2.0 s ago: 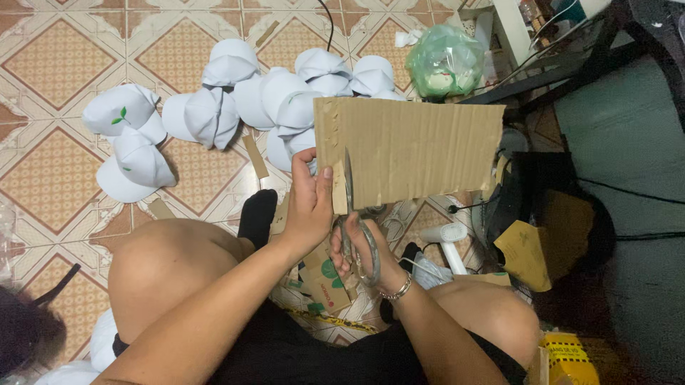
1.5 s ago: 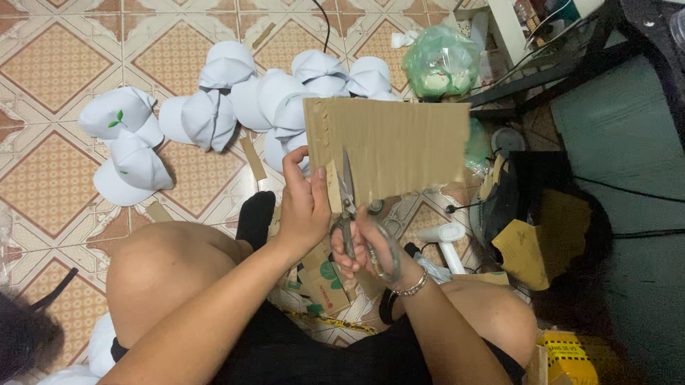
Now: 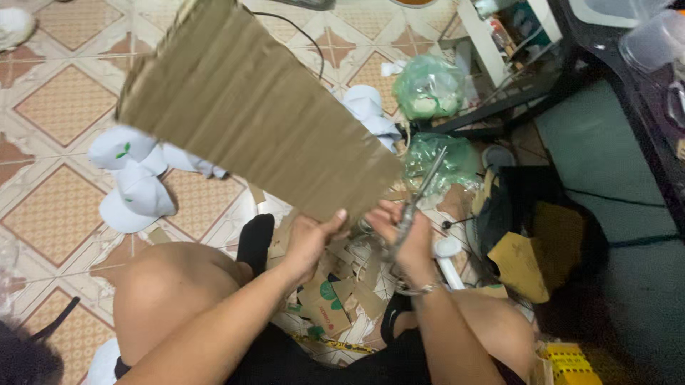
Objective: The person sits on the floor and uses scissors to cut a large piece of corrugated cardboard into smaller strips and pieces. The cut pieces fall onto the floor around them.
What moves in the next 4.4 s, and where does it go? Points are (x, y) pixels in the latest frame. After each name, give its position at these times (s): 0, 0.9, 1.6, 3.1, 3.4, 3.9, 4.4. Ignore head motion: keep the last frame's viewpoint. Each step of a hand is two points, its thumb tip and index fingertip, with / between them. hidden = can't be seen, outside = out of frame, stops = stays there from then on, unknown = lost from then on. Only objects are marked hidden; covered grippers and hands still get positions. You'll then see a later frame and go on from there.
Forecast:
brown corrugated cardboard sheet: (257, 118) (213, 180) (218, 180) (215, 180) (209, 184) (206, 172) (180, 183)
large metal scissors: (411, 209) (365, 242) (362, 237) (364, 231) (362, 228) (358, 220) (347, 246)
left hand: (344, 213)/(333, 226) (310, 186)/(307, 179) (313, 191)/(306, 179) (325, 200)/(325, 198) (326, 200)/(324, 200) (316, 193)/(315, 188) (293, 181)/(287, 178)
right hand: (370, 212)/(397, 226) (355, 246)/(352, 268) (352, 236)/(346, 262) (358, 228)/(352, 261) (355, 230)/(353, 265) (355, 228)/(350, 259) (337, 249)/(338, 273)

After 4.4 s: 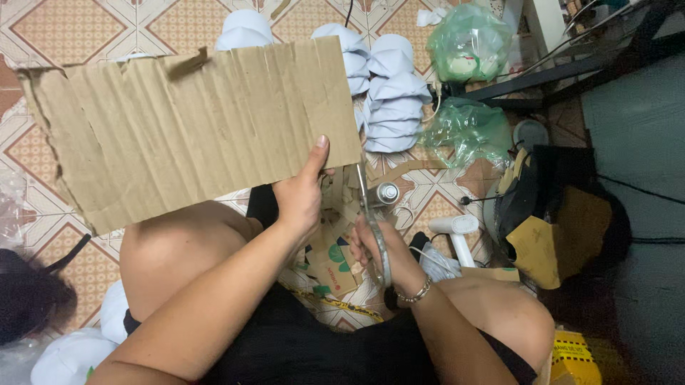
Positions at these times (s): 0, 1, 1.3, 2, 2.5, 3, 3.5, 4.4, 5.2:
brown corrugated cardboard sheet: (197, 130) (230, 130) (229, 130) (201, 108) (232, 117) (244, 119) (262, 123) (237, 117) (266, 126)
large metal scissors: (369, 217) (378, 208) (376, 208) (375, 197) (362, 216) (369, 208) (376, 202) (360, 220) (366, 214)
left hand: (321, 141)/(313, 138) (347, 156)/(348, 166) (345, 157)/(346, 165) (292, 131)/(291, 130) (318, 139)/(316, 138) (335, 149)/(334, 155) (347, 157)/(349, 168) (307, 132)/(314, 137) (336, 153)/(337, 163)
right hand: (358, 220)/(356, 244) (370, 206)/(364, 241) (367, 209)/(366, 246) (391, 198)/(387, 245) (350, 220)/(350, 245) (362, 211)/(361, 244) (369, 203)/(363, 237) (352, 226)/(350, 247) (360, 214)/(352, 243)

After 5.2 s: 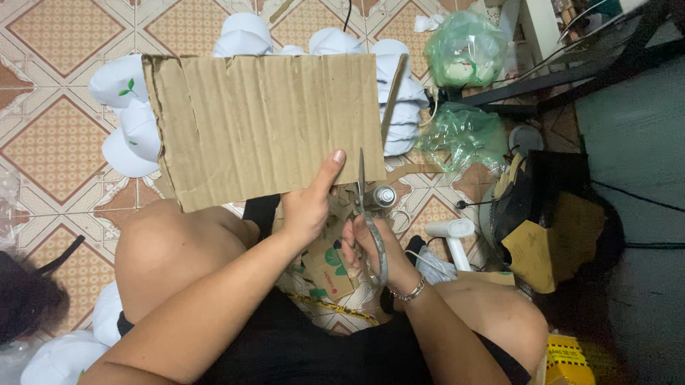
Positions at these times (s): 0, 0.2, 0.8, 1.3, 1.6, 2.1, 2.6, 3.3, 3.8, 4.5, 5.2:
brown corrugated cardboard sheet: (268, 128) (262, 132) (280, 130) (258, 125) (306, 124) (291, 113) (293, 119) (295, 121) (298, 126) (300, 116) (289, 110)
large metal scissors: (365, 216) (365, 214) (373, 210) (378, 206) (407, 191) (416, 194) (368, 217) (369, 209) (374, 204) (418, 199) (405, 194)
left hand: (336, 156)/(338, 166) (336, 156)/(338, 166) (348, 165)/(349, 168) (333, 150)/(329, 154) (360, 173)/(350, 160) (327, 145)/(324, 145) (329, 149)/(329, 147) (335, 154)/(335, 156) (341, 160)/(340, 164) (335, 151)/(329, 144) (315, 147)/(311, 147)
right hand: (359, 216)/(351, 245) (355, 217)/(355, 249) (363, 211)/(360, 245) (368, 204)/(360, 240) (376, 195)/(370, 201) (393, 194)/(382, 208) (355, 223)/(349, 240) (362, 210)/(360, 245) (363, 207)/(360, 242) (378, 202)/(380, 211) (381, 199)/(393, 210)

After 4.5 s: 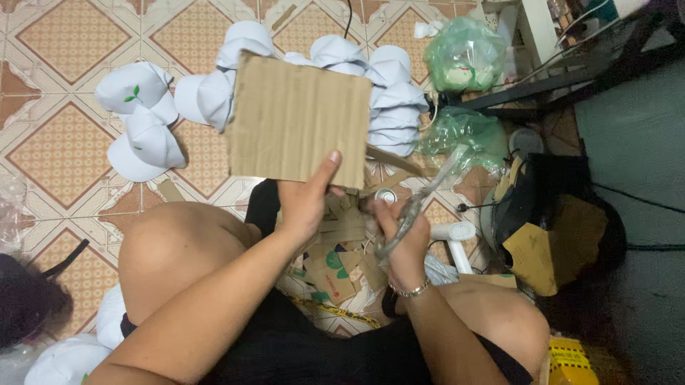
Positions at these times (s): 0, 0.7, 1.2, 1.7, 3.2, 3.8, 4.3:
brown corrugated cardboard sheet: (300, 121) (289, 114) (358, 149) (324, 134) (317, 132) (314, 129) (307, 119)
large metal scissors: (417, 201) (405, 196) (447, 196) (430, 193) (372, 207) (418, 212) (420, 203)
left hand: (334, 155)/(328, 148) (315, 151)/(311, 151) (363, 187)/(356, 173) (342, 166)/(333, 155) (344, 167)/(339, 160) (331, 159)/(322, 148) (317, 150)/(318, 157)
right hand: (378, 205)/(380, 214) (381, 202)/(393, 212) (398, 190)/(425, 203) (401, 189)/(402, 206) (360, 211)/(358, 246) (392, 202)/(382, 217) (383, 202)/(404, 213)

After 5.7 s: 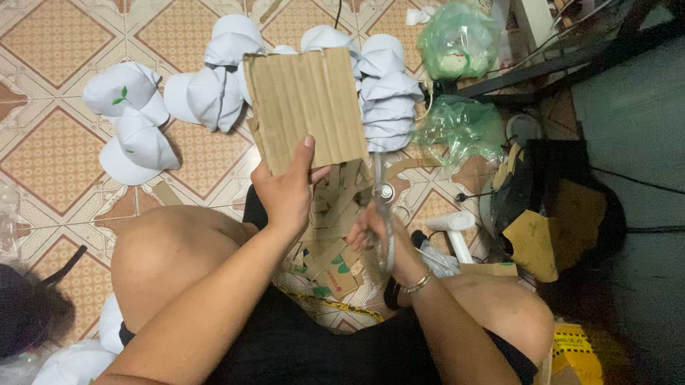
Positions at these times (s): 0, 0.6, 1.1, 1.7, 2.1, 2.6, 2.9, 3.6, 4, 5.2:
brown corrugated cardboard sheet: (306, 109) (326, 112) (329, 115) (328, 118) (281, 107) (301, 112) (329, 123) (337, 129) (336, 123) (321, 131)
large metal scissors: (382, 214) (367, 204) (371, 199) (369, 197) (379, 201) (366, 215) (358, 210) (362, 207) (367, 198) (347, 217)
left hand: (306, 142)/(303, 134) (323, 150)/(317, 138) (327, 152)/(327, 145) (326, 152)/(325, 145) (291, 135)/(287, 132) (308, 142)/(306, 140) (333, 158)/(330, 160) (343, 166)/(341, 172) (316, 149)/(331, 155) (310, 145)/(321, 143)
right hand: (374, 205)/(363, 228) (362, 203)/(357, 238) (364, 201)/(361, 236) (357, 200)/(360, 236) (370, 202)/(368, 231) (354, 217)/(352, 245) (349, 214)/(346, 241) (353, 207)/(349, 241) (353, 203)/(357, 238) (338, 222)/(346, 258)

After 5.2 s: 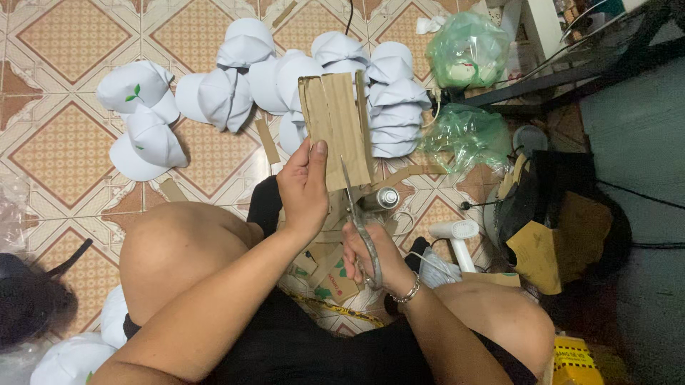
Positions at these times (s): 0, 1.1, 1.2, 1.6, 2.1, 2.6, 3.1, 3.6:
brown corrugated cardboard sheet: (333, 133) (352, 142) (352, 142) (328, 158) (322, 163) hidden hidden hidden
large metal scissors: (354, 219) (364, 210) (364, 210) (357, 218) (394, 220) (451, 187) (427, 200) (376, 235)
left hand: (321, 146)/(331, 145) (344, 158)/(348, 139) (343, 156)/(346, 141) (330, 147)/(338, 138) (324, 137)/(338, 145) (352, 197)/(343, 190) (323, 266)/(326, 256) (329, 255)/(337, 249)
right hand: (346, 224)/(352, 260) (352, 214)/(358, 251) (352, 214)/(359, 250) (345, 232)/(356, 257) (369, 240)/(392, 245) (423, 189)/(432, 209) (411, 220)/(440, 238) (379, 249)/(388, 249)

